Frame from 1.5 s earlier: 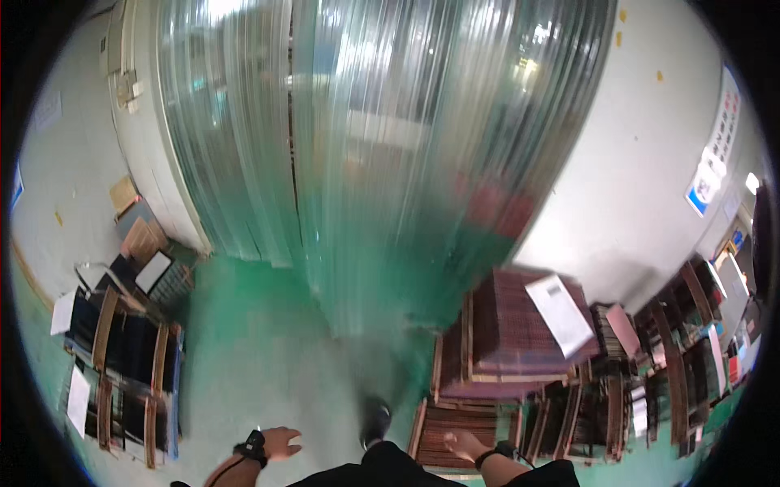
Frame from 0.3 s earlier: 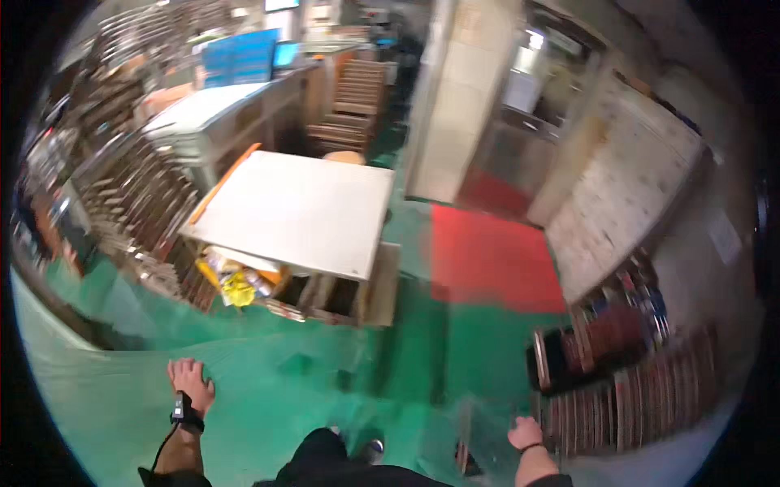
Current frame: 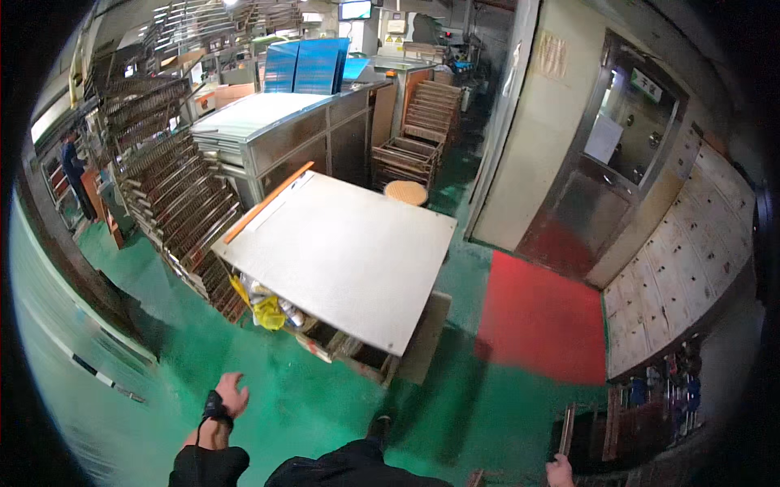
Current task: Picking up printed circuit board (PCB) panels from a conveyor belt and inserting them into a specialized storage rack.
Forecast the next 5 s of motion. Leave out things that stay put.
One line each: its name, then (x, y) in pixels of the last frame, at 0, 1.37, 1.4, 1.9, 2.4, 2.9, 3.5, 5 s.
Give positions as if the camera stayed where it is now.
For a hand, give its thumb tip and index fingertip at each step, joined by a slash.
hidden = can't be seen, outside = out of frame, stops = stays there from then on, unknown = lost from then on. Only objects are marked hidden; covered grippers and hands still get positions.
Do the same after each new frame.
slotted metal PCB rack: (406, 153) (406, 153) (406, 153) (406, 153) (406, 153) (406, 153) (411, 137) (364, 203)
left hand: (249, 389)/(243, 375) (472, 219)/(466, 217) (471, 217)/(465, 215) (445, 223)/(439, 226) (399, 178)/(393, 183) (402, 167)/(396, 176) (391, 143)/(393, 147) (461, 228)/(455, 234)
right hand: (547, 464)/(554, 454) (567, 273)/(566, 275) (565, 272)/(564, 274) (494, 186)/(491, 187) (453, 162)/(453, 163) (443, 150)/(445, 155) (438, 115)/(436, 116) (344, 155)/(343, 163)

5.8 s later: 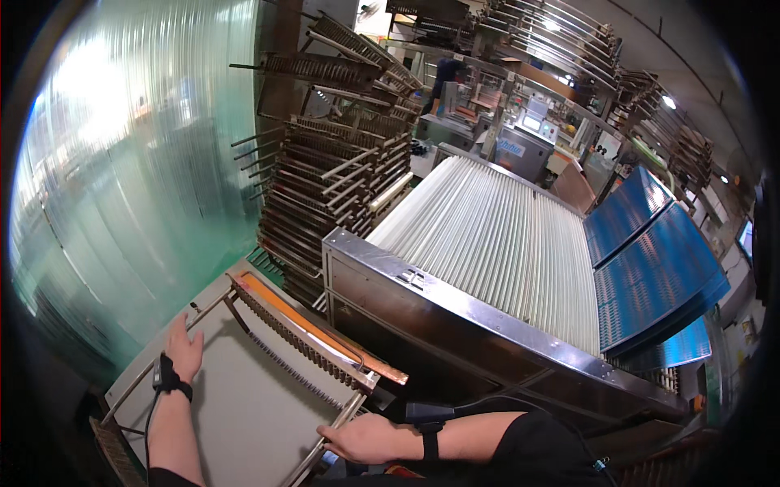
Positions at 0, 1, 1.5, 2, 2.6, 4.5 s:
slotted metal PCB rack: (250, 396) (232, 397) (210, 406) (206, 403) (318, 367) (318, 367)
left hand: (198, 334)/(186, 317) (199, 309)/(199, 311) (207, 298)/(205, 305) (210, 302)/(209, 303) (102, 386)/(91, 369) (227, 356)/(219, 335)
right hand: (328, 446)/(333, 435) (331, 450)/(330, 436) (359, 449)/(338, 440) (352, 447)/(340, 437) (314, 314)/(308, 296) (709, 323)/(711, 326)

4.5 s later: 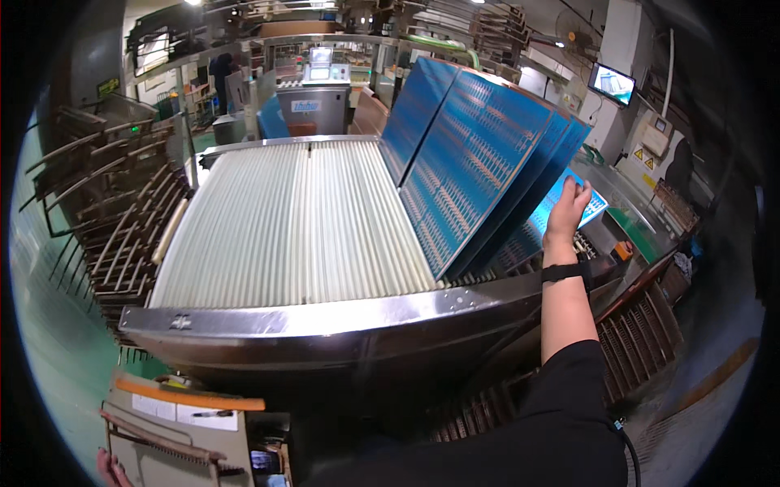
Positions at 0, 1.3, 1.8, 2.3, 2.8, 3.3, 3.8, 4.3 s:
stack of blue PCB panels: (500, 177) (507, 168) (335, 253) (313, 310) (312, 304) (307, 302) (305, 299) (307, 287)
blue PCB panel: (585, 207) (585, 207) (585, 207) (532, 192) (440, 130) (319, 274) (308, 284) (312, 273)
blue PCB panel: hidden hidden (479, 159) (479, 159) (479, 159) (479, 159) (501, 197) (600, 139)
left hand: (116, 467)/(107, 454) (320, 268)/(322, 258) (227, 318)/(251, 306) (224, 327)/(241, 323) (211, 317)/(224, 308) (183, 314)/(211, 311) (213, 316)/(215, 317) (216, 320)/(213, 314)
right hand: (573, 177)/(579, 178) (609, 61)/(597, 58) (552, 195)/(548, 187) (560, 213)/(554, 213) (463, 230)/(454, 212) (356, 314)/(337, 288) (526, 219)/(525, 218) (643, 196)/(643, 189)

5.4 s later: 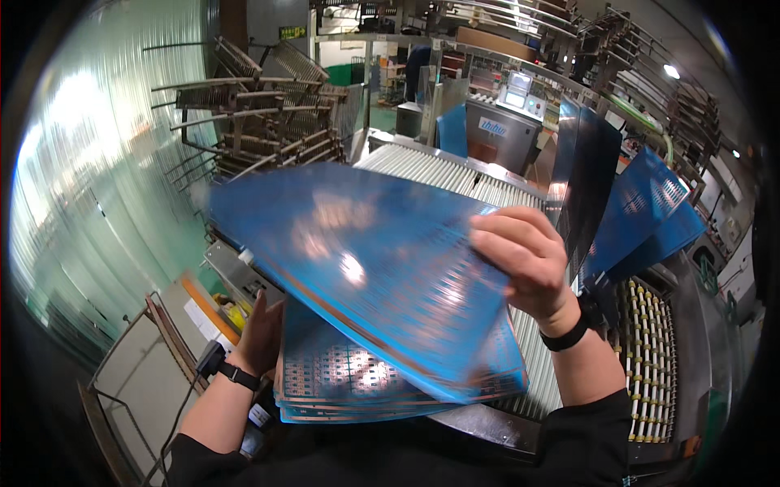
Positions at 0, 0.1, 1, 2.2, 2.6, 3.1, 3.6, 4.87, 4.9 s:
stack of blue PCB panels: (366, 384) (375, 403) (402, 344) (362, 240) (375, 241) (379, 245) (177, 319) (52, 312) (54, 310)
blue PCB panel: (372, 268) (388, 290) (407, 333) hidden hidden hidden hidden hidden hidden
left hand: (265, 290)/(303, 295) (291, 313)/(289, 283) (269, 290)/(300, 295) (236, 242)/(236, 206) (265, 270)/(265, 238) (262, 275)/(256, 260) (100, 349)/(106, 342) unknown
right hand: (482, 260)/(477, 237) (514, 262)/(511, 239) (523, 303)/(519, 287) (618, 271)/(607, 237) (585, 287)/(565, 258) (519, 317)/(516, 296) (337, 251)/(289, 188) (117, 252)/(107, 230) (121, 253)/(111, 232)

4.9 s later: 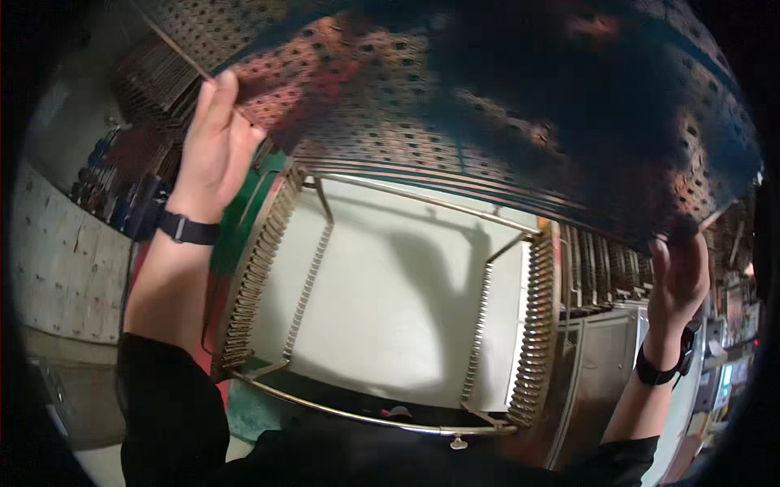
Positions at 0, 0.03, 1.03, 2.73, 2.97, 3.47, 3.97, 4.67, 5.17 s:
stack of blue PCB panels: (463, 97) (465, 98) (442, 159) (386, 148) (428, 163) (424, 164) (392, 157) (413, 170) (388, 165)
left hand: (223, 77)/(258, 63) (227, 78)/(260, 61) (249, 139)/(266, 126) (243, 124)/(260, 115) (240, 131)/(250, 128) (251, 129)/(259, 128) (245, 125)/(261, 116) (236, 127)/(247, 121) (232, 138)/(247, 126)
right hand: (655, 245)/(676, 213) (648, 244)/(669, 214) (536, 219)/(541, 212) (569, 238)/(579, 222) (536, 231)/(544, 224) (538, 233)/(544, 226) (565, 244)/(576, 232) (562, 244)/(586, 227) (550, 242)/(556, 240)

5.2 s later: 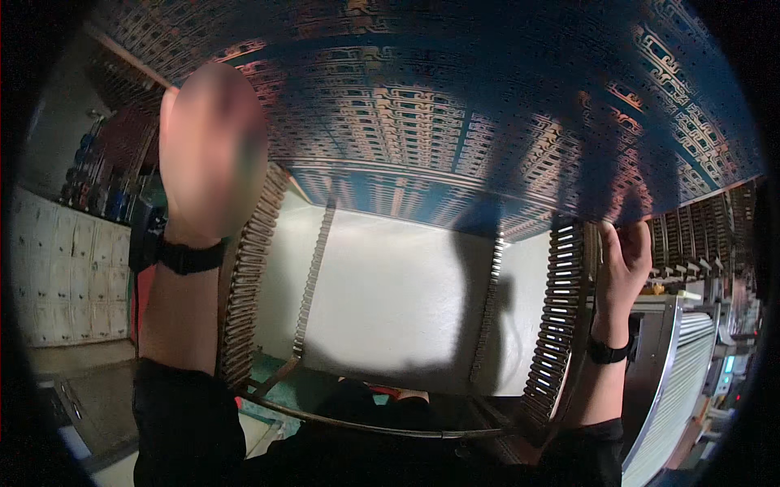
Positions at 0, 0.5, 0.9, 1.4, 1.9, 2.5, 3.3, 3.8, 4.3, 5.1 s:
slotted metal PCB rack: (396, 304) (396, 304) (396, 304) (396, 304) (396, 304) (396, 304) (396, 304) (396, 304) (396, 304) (422, 293)
stack of blue PCB panels: (439, 110) (488, 131) (489, 134) (453, 128) (461, 128) (479, 141) (402, 128) (479, 152) (480, 199) (470, 223)
left hand: (203, 82)/(227, 64) (199, 99)/(213, 89) (198, 94)/(212, 85) (204, 87)/(215, 81) (184, 119)/(182, 91) (178, 122)/(172, 97) (175, 119)/(170, 69) (136, 152)/(144, 126) (191, 154)/(198, 109) (197, 214)/(194, 161)
right hand: (615, 225)/(621, 224) (602, 227)/(612, 224) (623, 236)/(646, 224) (623, 244)/(636, 232) (610, 239)/(635, 229) (597, 249)/(607, 245) (605, 272)/(615, 256) (591, 263)/(596, 264) (594, 264)/(603, 254) (614, 286)/(619, 250)

